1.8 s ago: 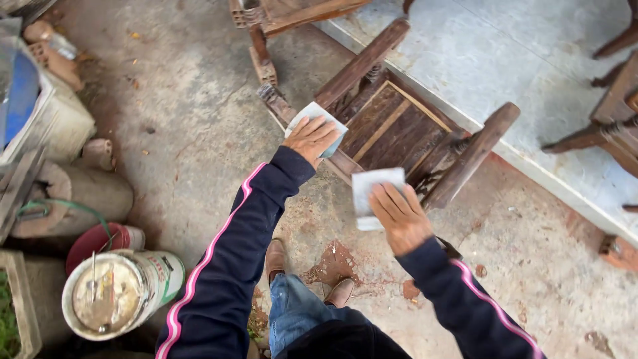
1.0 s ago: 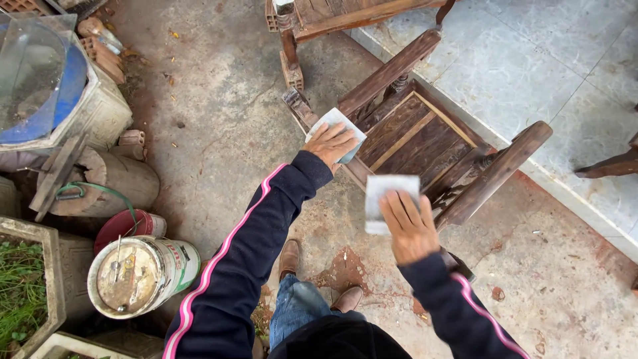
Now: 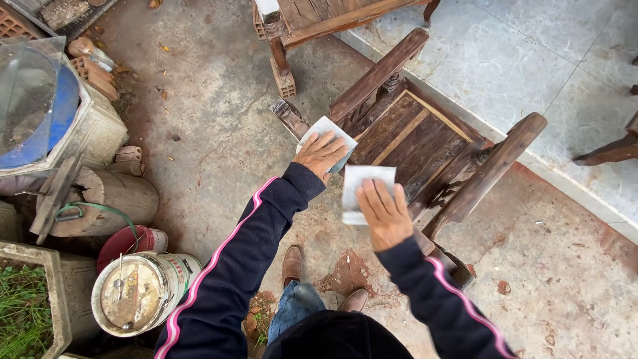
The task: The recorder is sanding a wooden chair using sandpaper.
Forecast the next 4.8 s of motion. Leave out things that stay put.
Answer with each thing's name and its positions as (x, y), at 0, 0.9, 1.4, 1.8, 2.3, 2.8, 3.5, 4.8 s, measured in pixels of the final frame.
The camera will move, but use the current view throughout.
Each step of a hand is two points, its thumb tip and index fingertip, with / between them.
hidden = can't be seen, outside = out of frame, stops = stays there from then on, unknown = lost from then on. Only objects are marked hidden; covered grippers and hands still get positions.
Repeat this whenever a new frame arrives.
folded white-backed sandpaper: (368, 193) (371, 196) (381, 200) (376, 202) (396, 223) (415, 251) (396, 228) (405, 252)
right hand: (373, 213)/(360, 189) (376, 214)/(365, 192) (388, 221)/(374, 197) (387, 219)/(368, 197) (402, 240)/(387, 215) (419, 267)/(404, 243) (399, 245)/(390, 221) (406, 273)/(401, 248)

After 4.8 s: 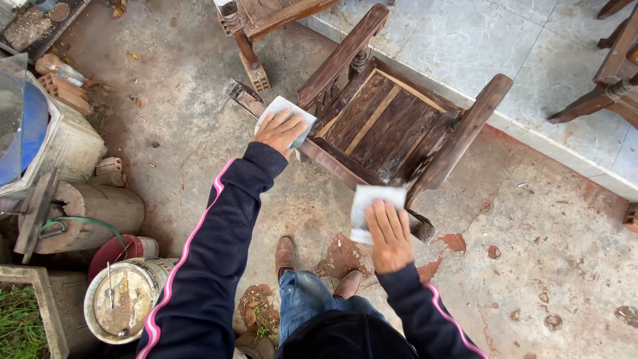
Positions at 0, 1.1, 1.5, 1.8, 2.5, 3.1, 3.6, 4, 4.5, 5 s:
folded white and blue sandpaper: (286, 122) (328, 157) (320, 158) (398, 229) (394, 231) (416, 235) (423, 214) (420, 210) (425, 211) (428, 212)
folded white-backed sandpaper: (378, 212) (402, 217) (400, 227) (487, 261) (410, 230) (444, 259) (455, 238) (443, 245) (449, 239) (440, 240)
left hand: (289, 147)/(304, 124) (327, 187)/(343, 162) (325, 187)/(341, 163) (395, 255)/(410, 237) (378, 242)/(409, 237) (398, 231)/(431, 218) (411, 215)/(429, 196) (412, 210)/(423, 193) stops
right hand: (383, 233)/(372, 208) (402, 234)/(394, 211) (409, 246)/(396, 224) (486, 282)/(491, 267) (405, 240)/(397, 240) (438, 265)/(443, 247) (449, 258)/(453, 244) (439, 265)/(447, 248) (443, 255)/(447, 242) (434, 261)/(436, 251)

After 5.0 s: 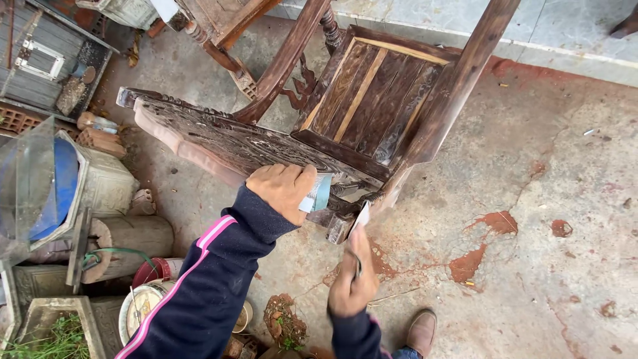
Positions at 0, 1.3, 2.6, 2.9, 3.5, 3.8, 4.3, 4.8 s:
folded white and blue sandpaper: (317, 192) (309, 199) (300, 210) (297, 209) (295, 211) (295, 207) (295, 212) (295, 216)
folded white-backed sandpaper: (360, 224) (325, 216) (325, 233) (325, 233) (311, 265) (315, 247) (347, 263) (378, 230)
left hand: (304, 194)/(308, 169) (297, 195)/(295, 183) (283, 199)/(280, 199) (282, 201)/(279, 201) (279, 203)/(275, 202) (282, 202)/(277, 201) (285, 205)/(276, 207) (289, 205)/(291, 190)
right hand: (352, 252)/(354, 240) (331, 261)/(325, 220) (319, 262)/(310, 233) (315, 261)/(312, 238) (320, 294)/(309, 267) (316, 288)/(302, 256) (338, 290)/(347, 266) (372, 250)/(373, 235)

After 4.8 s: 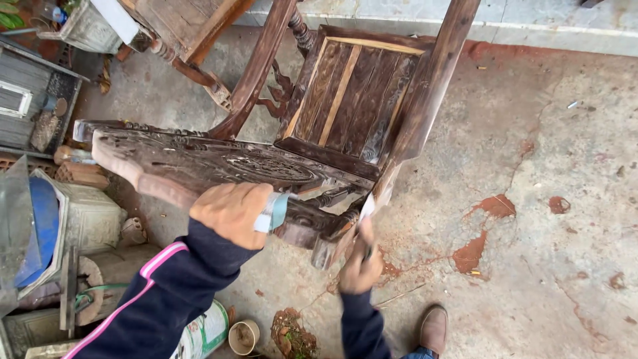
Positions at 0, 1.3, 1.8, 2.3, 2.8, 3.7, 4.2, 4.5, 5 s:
folded white-backed sandpaper: (367, 217) (341, 245) (334, 255) (349, 222) (373, 209) (374, 220) (377, 218) (350, 241) (362, 234)
right hand: (363, 238)/(363, 222) (334, 280)/(336, 253) (335, 271)/(334, 248) (348, 254)/(350, 232) (364, 228)/(363, 220) (370, 226)/(365, 222) (372, 222)/(366, 231) (344, 264)/(351, 242) (354, 248)/(363, 230)

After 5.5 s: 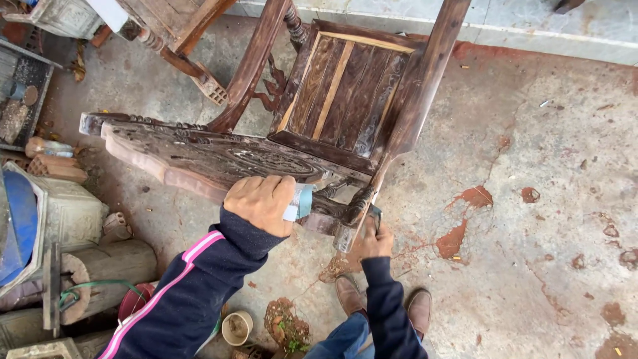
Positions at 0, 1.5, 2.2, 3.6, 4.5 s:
folded white and blue sandpaper: (298, 201) (303, 188) (301, 189) (308, 183) (204, 236)
folded white-backed sandpaper: (374, 216) (381, 206) (377, 199) (375, 226) hidden
left hand: (285, 205)/(288, 185) (305, 193)/(295, 167) (294, 190)/(285, 186) (292, 182)/(288, 175) (196, 249)/(197, 235)
right hand: (371, 225)/(367, 230) (374, 215)/(372, 212) (369, 217)/(368, 218) (374, 223)/(366, 221) unknown

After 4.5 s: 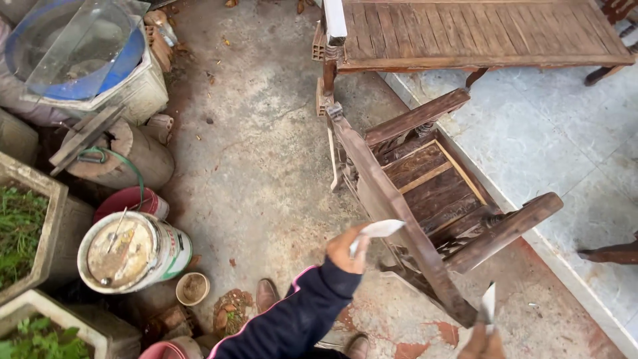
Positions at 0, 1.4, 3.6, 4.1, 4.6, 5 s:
folded white and blue sandpaper: (379, 230) (357, 150) (393, 194) (386, 202) (372, 183) (351, 163)
folded white-backed sandpaper: hidden (404, 162) hidden hidden (442, 218) (408, 197)
left hand: (366, 234)/(367, 223) (359, 156)/(363, 147) (385, 195)/(391, 193) (388, 200)/(392, 198) (375, 184)/(375, 182) (357, 165)/(357, 160)

